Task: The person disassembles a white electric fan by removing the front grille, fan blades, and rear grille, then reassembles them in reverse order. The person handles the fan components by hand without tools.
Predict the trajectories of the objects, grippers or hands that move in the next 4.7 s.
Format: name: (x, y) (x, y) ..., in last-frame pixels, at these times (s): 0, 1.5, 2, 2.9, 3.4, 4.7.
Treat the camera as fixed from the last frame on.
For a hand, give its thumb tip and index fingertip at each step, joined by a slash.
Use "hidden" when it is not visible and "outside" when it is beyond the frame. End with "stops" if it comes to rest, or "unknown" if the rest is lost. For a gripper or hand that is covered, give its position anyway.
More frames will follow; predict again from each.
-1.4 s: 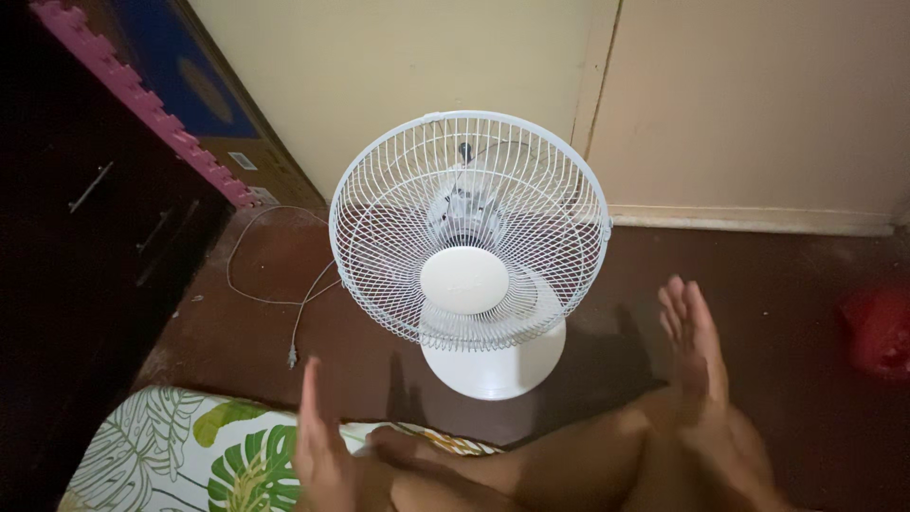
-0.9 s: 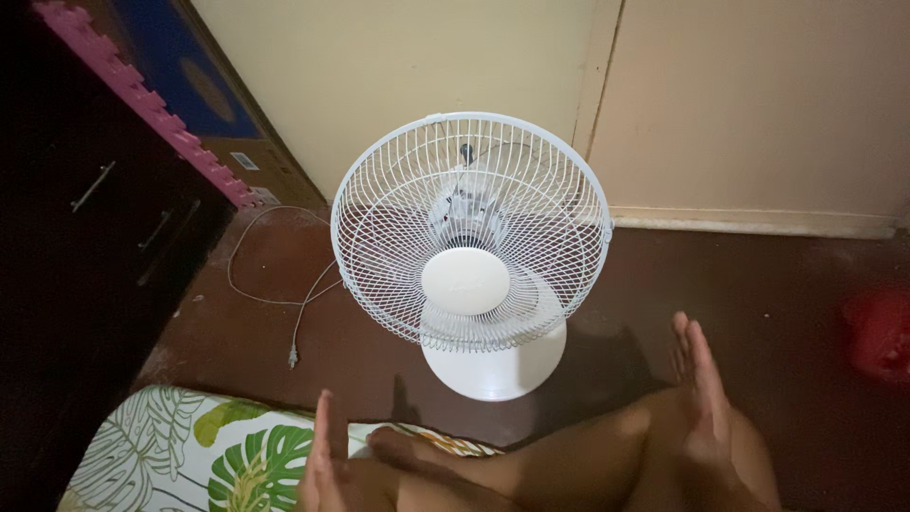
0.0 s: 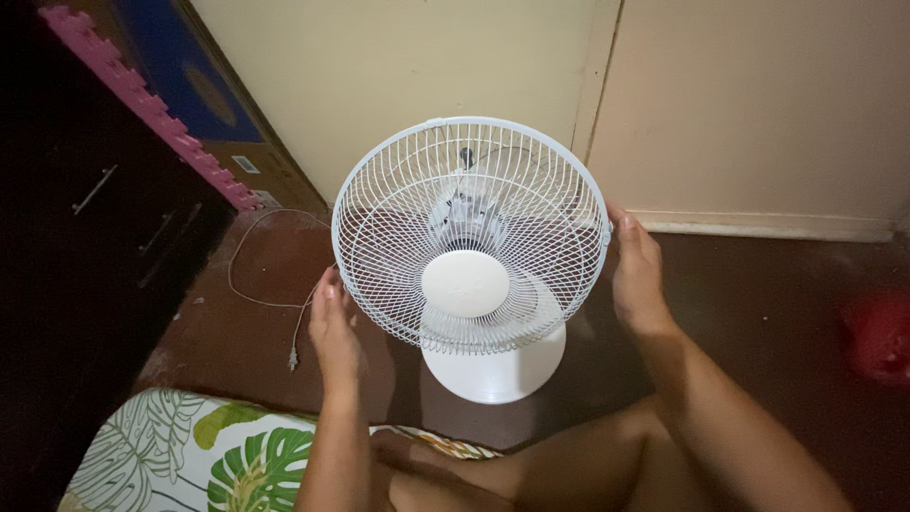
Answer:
left hand: (331, 289)/(335, 270) (355, 295)/(344, 272) (352, 298)/(348, 273) (363, 314)/(348, 285) (510, 352)/(503, 354) (340, 312)/(321, 286)
right hand: (630, 217)/(600, 204) (621, 212)/(598, 214) (622, 210)/(600, 211) (475, 198)/(490, 104) stops

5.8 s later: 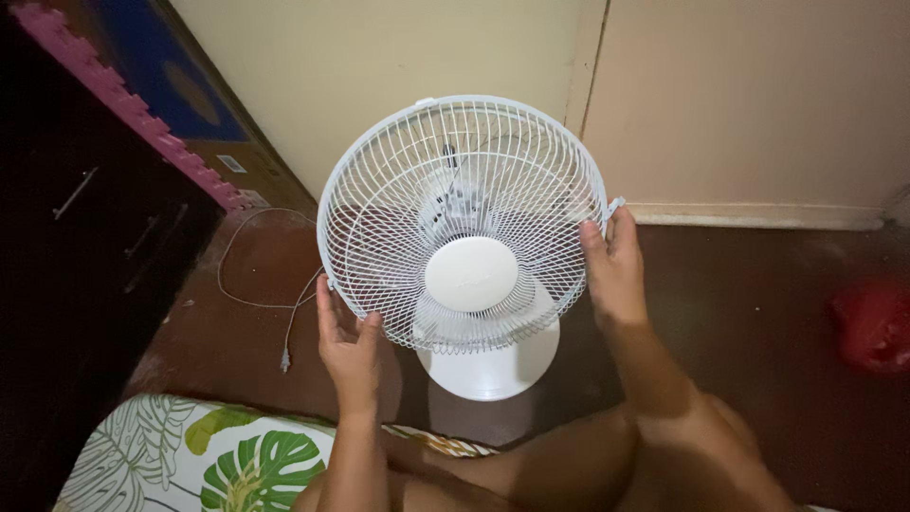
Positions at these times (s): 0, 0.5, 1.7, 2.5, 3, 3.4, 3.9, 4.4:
white front fan grille: (465, 233) (486, 295) (623, 351) (631, 308) (632, 325) stops
left hand: (381, 314)/(326, 276) (366, 360)/(329, 326) (466, 407)/(449, 374) (448, 404)/(441, 376) (449, 408)/(440, 379) (444, 406)/(437, 378) (354, 317)/(348, 306) (365, 269)/(365, 261)
right hand: (586, 223)/(595, 201) (639, 290)/(628, 264) (729, 327)/(721, 325) (715, 327)/(722, 325) (699, 345)/(708, 341) (688, 352)/(697, 375) (653, 306)/(671, 313) (603, 333)/(613, 332)

